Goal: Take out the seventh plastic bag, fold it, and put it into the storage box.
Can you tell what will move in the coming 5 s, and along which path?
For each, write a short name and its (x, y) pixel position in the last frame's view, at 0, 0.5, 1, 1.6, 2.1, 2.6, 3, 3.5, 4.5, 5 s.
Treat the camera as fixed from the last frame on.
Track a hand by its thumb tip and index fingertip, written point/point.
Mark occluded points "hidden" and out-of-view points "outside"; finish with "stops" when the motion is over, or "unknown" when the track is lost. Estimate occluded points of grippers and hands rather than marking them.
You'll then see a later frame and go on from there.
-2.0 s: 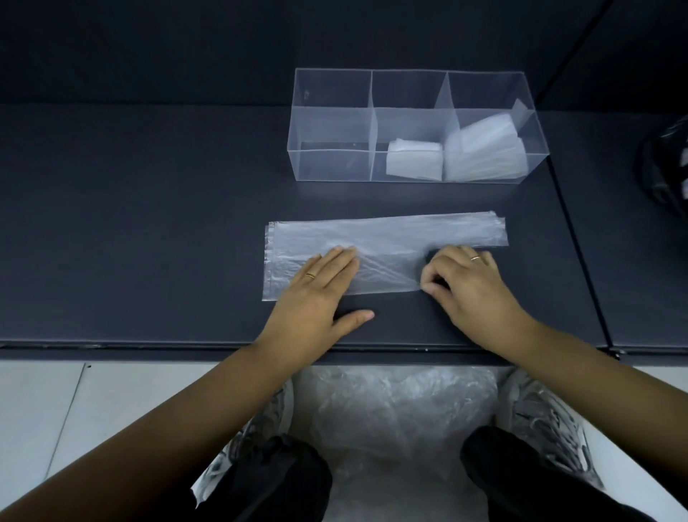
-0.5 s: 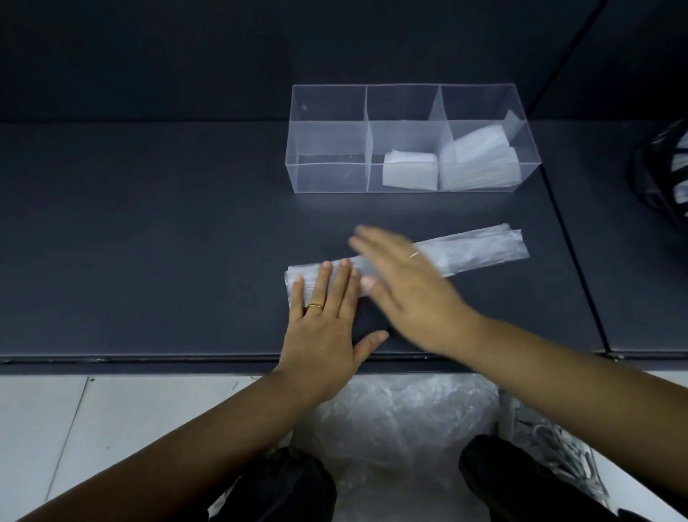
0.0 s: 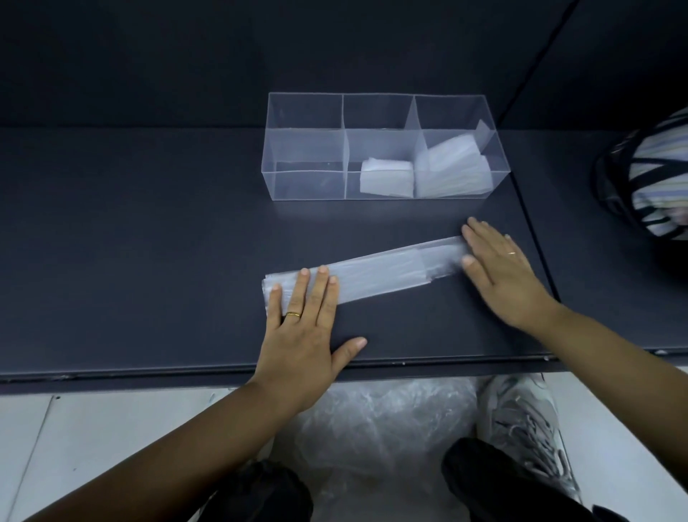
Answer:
translucent plastic bag: (376, 273) (389, 280) (376, 295) (344, 283) (358, 288) (354, 285) (350, 280) (356, 280) (358, 279) (393, 149)
left hand: (361, 334)/(329, 285) (347, 326)/(334, 271) (474, 344)/(446, 271) (334, 260)/(350, 259) (358, 291)/(355, 262) (362, 305)/(366, 309) (322, 268)/(329, 266) (349, 298)/(343, 256) (362, 283)/(323, 240) (338, 172)/(340, 160)
right hand: (462, 256)/(464, 225) (486, 277)/(493, 274) (493, 320)/(472, 311) (383, 292)/(380, 277) (392, 295)/(397, 285) (394, 314)/(373, 263) (365, 289)/(374, 289) (364, 285)/(363, 279) (375, 276)/(375, 260) (409, 150)/(423, 161)

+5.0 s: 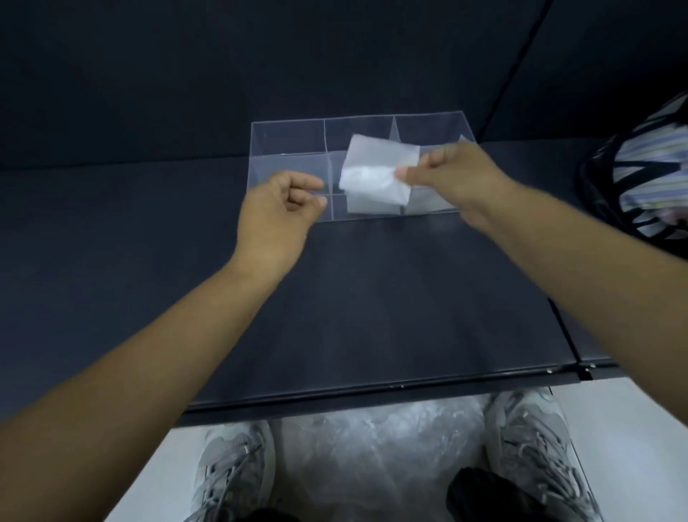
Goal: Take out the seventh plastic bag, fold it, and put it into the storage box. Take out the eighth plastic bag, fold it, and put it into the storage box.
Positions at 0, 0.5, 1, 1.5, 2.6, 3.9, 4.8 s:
translucent plastic bag: (376, 170) (366, 187) stops
translucent plastic bag: hidden hidden hidden (403, 420) (391, 331) (341, 342) (339, 303)
left hand: (322, 197)/(323, 185) (350, 276)/(325, 226) (360, 355)/(340, 300) (338, 299)/(359, 297) (364, 268)/(368, 276) (278, 244)/(281, 247) (251, 231)/(260, 239)
right hand: (392, 170)/(407, 180) (389, 173)/(408, 136) (432, 457)/(415, 424) (457, 338)/(470, 363) (414, 250)/(431, 274) (460, 306)/(445, 297) (494, 209)/(499, 208)

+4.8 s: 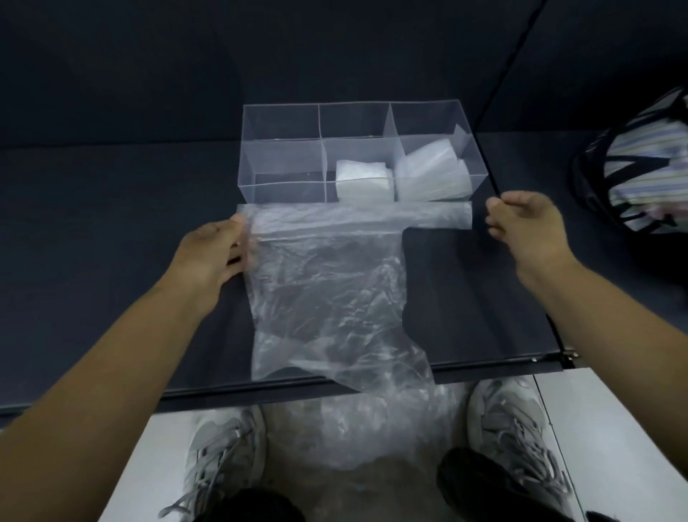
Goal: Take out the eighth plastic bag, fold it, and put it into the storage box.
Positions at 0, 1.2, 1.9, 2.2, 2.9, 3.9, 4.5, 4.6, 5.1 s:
translucent plastic bag: (331, 291) (357, 292) (354, 291) (359, 293) (361, 299) (344, 278) (355, 273) (354, 273) (334, 274)
left hand: (243, 216)/(252, 225) (307, 362)/(279, 305) (281, 350)/(260, 308) (286, 314)/(281, 269) (325, 342)/(316, 289) (245, 251)/(254, 261) (290, 268)/(288, 238) (312, 284)/(300, 246) (333, 308)/(298, 249)
right hand: (487, 199)/(492, 199) (491, 353)/(512, 317) (525, 323)/(523, 307) (442, 301)/(437, 261) (445, 273)/(467, 234) (467, 259)/(470, 273) (449, 227)/(482, 244) (450, 227)/(470, 248) (336, 275)/(337, 233)

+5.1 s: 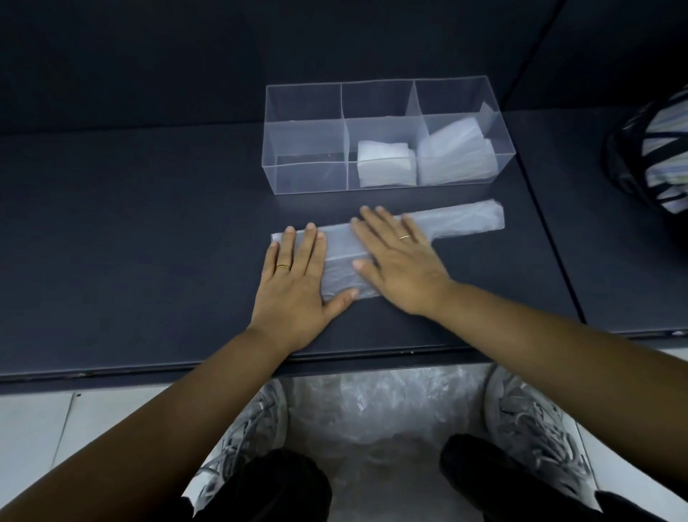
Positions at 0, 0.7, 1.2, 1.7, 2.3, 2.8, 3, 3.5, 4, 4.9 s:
translucent plastic bag: (355, 255) (373, 252) (377, 260) (378, 256) (390, 255) (393, 253) (395, 254) (421, 280) (395, 239) (380, 265)
left hand: (354, 288)/(319, 231) (381, 316)/(366, 260) (361, 301)/(367, 289) (290, 249)/(289, 255) (383, 306)/(372, 255) (384, 309)/(375, 254) (385, 308)/(375, 255) (437, 334)/(426, 260) (421, 233)/(435, 243) (342, 237)/(338, 216)
right hand: (356, 257)/(358, 215) (436, 287)/(437, 288) (394, 326)/(391, 270) (433, 242)/(435, 258) (412, 246)/(407, 215) (488, 249)/(493, 220) (490, 240)/(492, 235) (519, 313)/(519, 298) (477, 243)/(455, 209) (420, 278)/(423, 266)

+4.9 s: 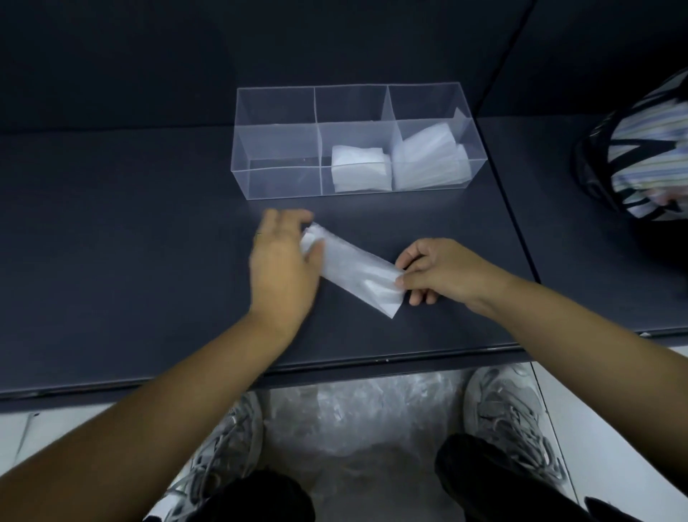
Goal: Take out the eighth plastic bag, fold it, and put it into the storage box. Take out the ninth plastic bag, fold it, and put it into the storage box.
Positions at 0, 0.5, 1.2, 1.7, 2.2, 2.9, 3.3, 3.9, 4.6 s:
translucent plastic bag: (355, 271) (365, 284) (352, 273) (355, 271) (347, 270) (350, 145) (359, 162) stops
left hand: (315, 243)/(311, 222) (355, 315)/(367, 302) (328, 263)/(326, 242) (359, 290)/(334, 234) (366, 291)/(310, 240) (294, 164)/(296, 152) (346, 274)/(327, 227) (339, 312)/(321, 259) (260, 244)/(268, 246)
right hand: (395, 284)/(398, 272) (405, 284)/(398, 254) (364, 275)/(372, 279) (372, 276)/(389, 263) (360, 280)/(362, 271) (370, 136)/(380, 138) (390, 141)/(405, 118) (370, 423)/(373, 412) (432, 235)/(442, 228)

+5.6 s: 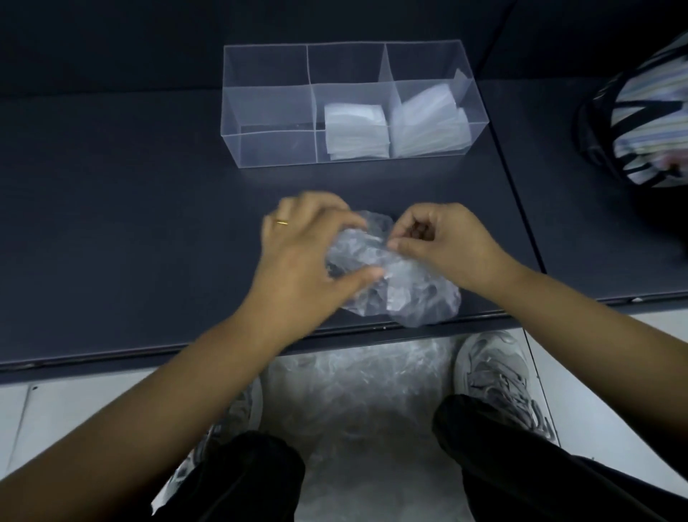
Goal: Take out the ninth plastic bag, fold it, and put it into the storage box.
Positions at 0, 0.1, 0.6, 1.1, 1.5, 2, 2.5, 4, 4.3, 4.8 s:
translucent plastic bag: (389, 271) (390, 273) (379, 271) (404, 223) (400, 226) (396, 274) (335, 253) (306, 242) (312, 248) (332, 257)
left hand: (383, 266)/(361, 221) (412, 282)/(387, 245) (394, 301)/(369, 264) (328, 172)/(330, 190) (349, 213)/(349, 220) (300, 211)/(304, 208) (253, 163)/(258, 178) (234, 275)/(228, 266) (244, 280)/(239, 268) (260, 336)/(254, 280)
right hand: (387, 246)/(392, 245) (389, 236)/(393, 235) (408, 270)/(417, 268) (461, 145)/(471, 161) (487, 130)/(489, 148) (435, 147)/(446, 152) (445, 224)/(435, 216) (420, 271)/(432, 283) (436, 298)/(435, 286) (488, 294)/(494, 287)

